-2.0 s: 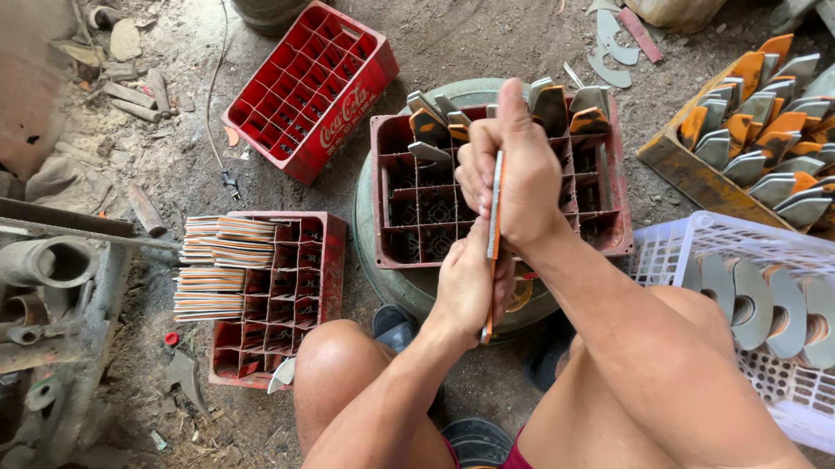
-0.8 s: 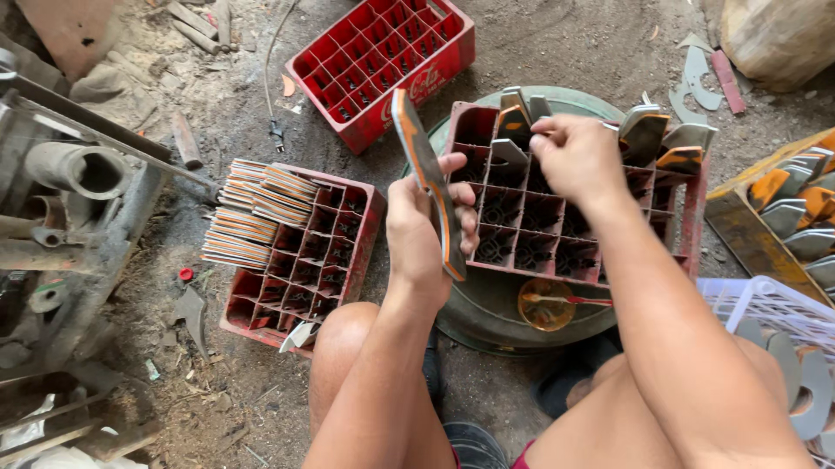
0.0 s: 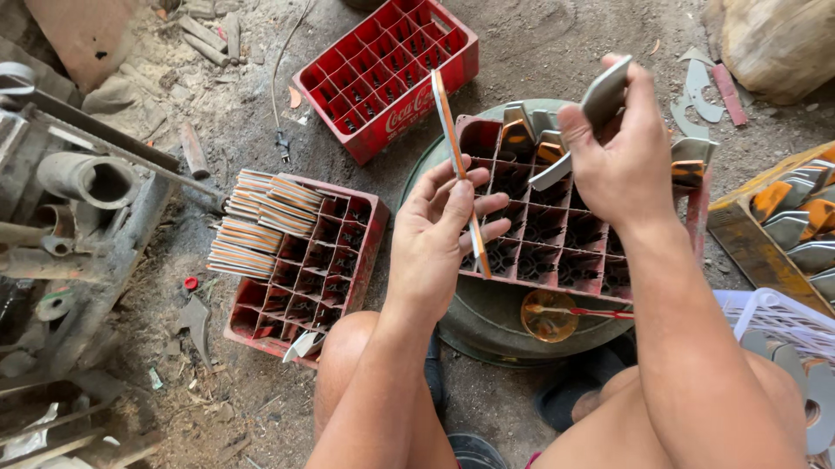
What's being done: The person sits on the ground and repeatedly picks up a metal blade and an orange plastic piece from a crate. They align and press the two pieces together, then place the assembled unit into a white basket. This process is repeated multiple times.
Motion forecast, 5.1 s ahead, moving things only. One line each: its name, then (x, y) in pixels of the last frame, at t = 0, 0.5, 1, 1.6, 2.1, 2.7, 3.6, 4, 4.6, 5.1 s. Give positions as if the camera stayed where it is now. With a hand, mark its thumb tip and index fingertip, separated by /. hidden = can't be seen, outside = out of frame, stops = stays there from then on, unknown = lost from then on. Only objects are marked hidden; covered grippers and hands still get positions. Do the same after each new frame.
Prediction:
gray and orange layered blade piece: (459, 172) (542, 206) (553, 219) (567, 222) (572, 223) (569, 228) (571, 246) (590, 242) (608, 237) (603, 237)
gray curved blade plate: (587, 117) (598, 215) (578, 219) (578, 223) (583, 224) (578, 229) (577, 247) (597, 243) hidden hidden
left hand: (462, 186)/(465, 163) (535, 225)/(533, 190) (554, 232)/(554, 196) (561, 235)/(558, 197) (565, 237)/(563, 200) (566, 240)/(569, 209) (568, 244)/(571, 220) (592, 266)/(601, 247) (603, 274)/(606, 246) (603, 275)/(599, 241)
right hand: (563, 110)/(602, 71) (606, 200)/(593, 145) (578, 214)/(565, 163) (584, 213)/(568, 164) (589, 205)/(573, 165) (584, 204)/(571, 163) (569, 255)/(583, 143) (590, 246)/(614, 132) (628, 259)/(637, 120) (623, 208)/(585, 180)

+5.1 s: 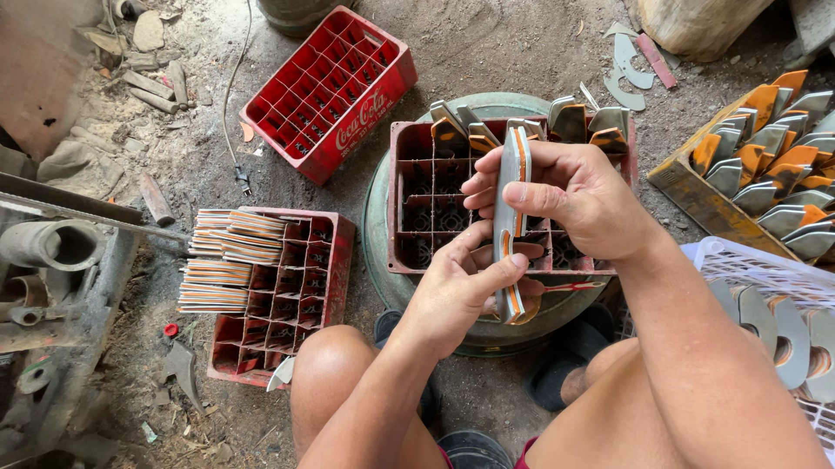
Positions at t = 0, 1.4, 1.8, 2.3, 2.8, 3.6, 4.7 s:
gray and orange layered blade piece: (511, 221) (517, 225) (523, 234) (538, 253) (529, 246) (517, 239) (517, 239)
left hand: (519, 257)/(519, 224) (491, 238)/(524, 236) (491, 231)/(525, 270) (512, 251)/(538, 305) (496, 233)/(538, 274) (493, 226)/(521, 277) (496, 232)/(517, 277)
right hand: (512, 192)/(483, 171) (512, 182)/(490, 167) (590, 128)/(517, 175) (579, 110)/(547, 193) (585, 89)/(535, 177) (575, 95)/(519, 176) (570, 98)/(524, 178)

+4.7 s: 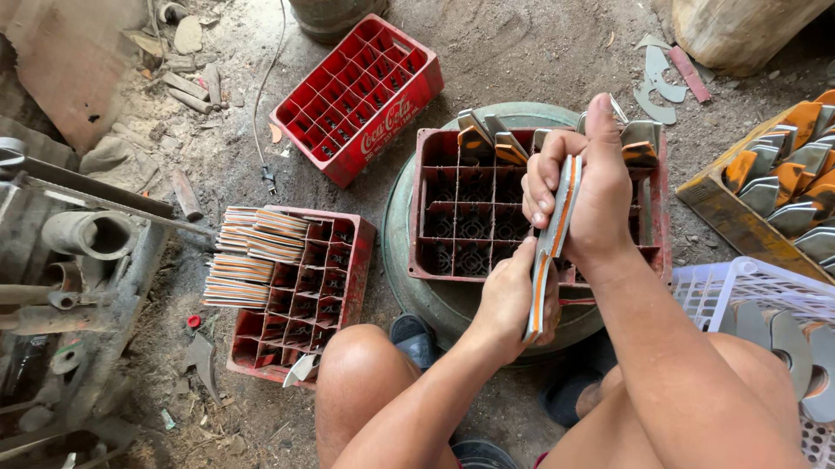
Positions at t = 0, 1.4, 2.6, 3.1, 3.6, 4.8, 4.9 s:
gray and orange layered blade piece: (552, 244) (561, 166) hidden outside outside stops
left hand: (527, 237)/(546, 283) (492, 211)/(507, 206) (447, 218)/(463, 269) (517, 255)/(510, 273) (543, 268)/(514, 286) (551, 278)/(530, 282) (558, 270)/(536, 278)
right hand: (615, 106)/(562, 183) (549, 193)/(538, 159) unknown

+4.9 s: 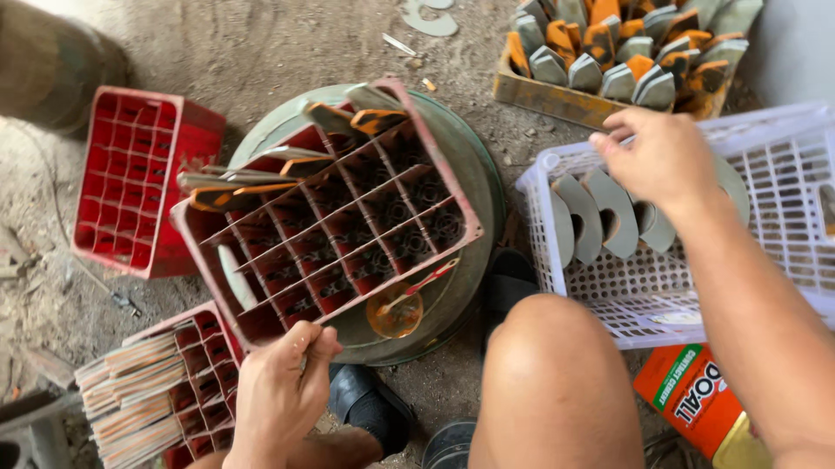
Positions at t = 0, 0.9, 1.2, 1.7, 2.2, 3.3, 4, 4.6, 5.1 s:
gray curved blade plate: hidden hidden hidden hidden (167, 252) (134, 319) outside (185, 329) (173, 340)
orange curved plastic piece: hidden hidden hidden hidden (198, 269) (92, 393) (203, 305) (179, 349) (190, 340)
left hand: (333, 331)/(323, 348) (223, 423)/(233, 423) (174, 431)/(201, 447) (232, 406)/(256, 405) (218, 396)/(248, 384) (155, 388)/(171, 346) outside/(128, 460) (189, 373)/(192, 329) (196, 371)/(203, 328)
right hand: (591, 141)/(605, 125) (179, 257)/(172, 240) (199, 248)/(174, 228) (213, 253)/(195, 243) (170, 239)/(166, 243) (64, 376)/outside (132, 264)/(111, 202) (140, 333)/(126, 270) (128, 343)/(109, 272)

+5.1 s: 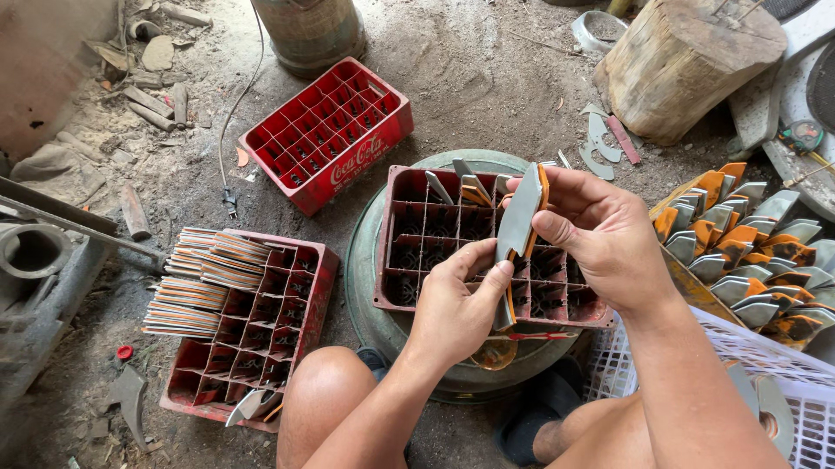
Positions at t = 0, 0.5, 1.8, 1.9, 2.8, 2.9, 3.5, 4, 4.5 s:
gray curved blade plate: (518, 234) (521, 236) (521, 266) (519, 266) (532, 252) (536, 253) (531, 279) (516, 253) (519, 261)
orange curved plastic piece: (532, 242) (534, 244) (528, 266) (527, 266) (540, 259) (541, 259) (536, 282) (514, 294) (523, 263)
left hand: (508, 264)/(505, 241) (513, 268)/(508, 245) (523, 274)/(528, 277) (523, 273)/(528, 274) (510, 260)/(524, 267) (489, 248)/(522, 270) (507, 269)/(522, 318) (468, 249)/(509, 281) (497, 251)/(517, 303)
right hand: (538, 217)/(531, 171) (541, 222)/(539, 170) (520, 266)/(525, 172) (521, 267)/(523, 172) (552, 203)/(526, 175) (559, 203)/(529, 177) (581, 156)/(543, 217) (573, 148)/(525, 201) (572, 156)/(534, 209)

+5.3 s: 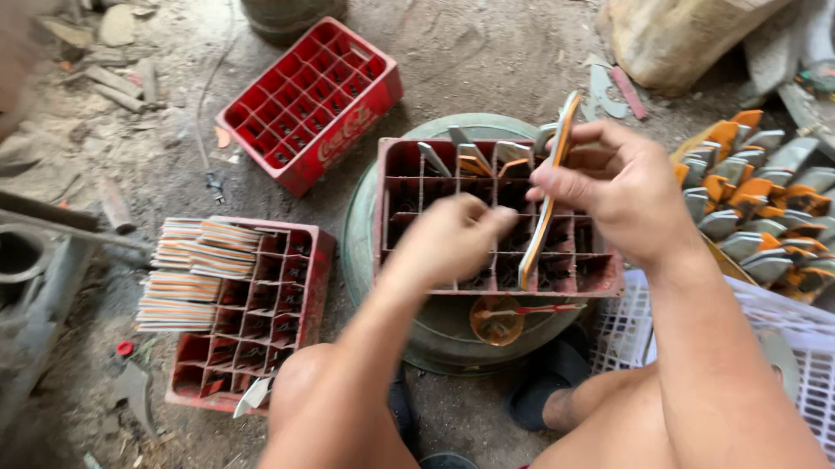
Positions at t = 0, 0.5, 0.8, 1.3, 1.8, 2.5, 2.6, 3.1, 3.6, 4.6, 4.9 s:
gray curved blade plate: (545, 193) (528, 211) (446, 170) (350, 163) (355, 168) (516, 240) (525, 243) (535, 242) (535, 245) (551, 249) (542, 247)
orange curved plastic piece: (552, 193) (539, 216) (460, 174) (356, 163) (361, 168) (524, 241) (532, 244) (542, 243) (541, 246) (555, 250) (547, 247)
gray curved blade plate: (434, 159) (434, 159) (433, 158) (431, 155) (482, 117) (563, 239) (566, 240) (564, 242) (560, 244) (574, 249) (563, 246)
left hand: (503, 208)/(492, 228) (523, 225)/(521, 213) (462, 182)/(455, 168) (361, 172)/(345, 160) (365, 174)/(357, 155) (518, 252)/(513, 209) (529, 255)/(523, 212) (535, 255)/(528, 214) (535, 257)/(527, 214) (547, 276)/(539, 243) (551, 278)/(548, 257)
right hand: (543, 175)/(546, 147) (530, 190)/(546, 176) (521, 155)/(522, 150) (433, 170)/(446, 167) (470, 98)/(490, 53) (557, 224)/(537, 171) (558, 229)/(539, 175) (558, 231)/(540, 183) (554, 229)/(537, 183) (557, 263)/(565, 154) (579, 250)/(570, 142)

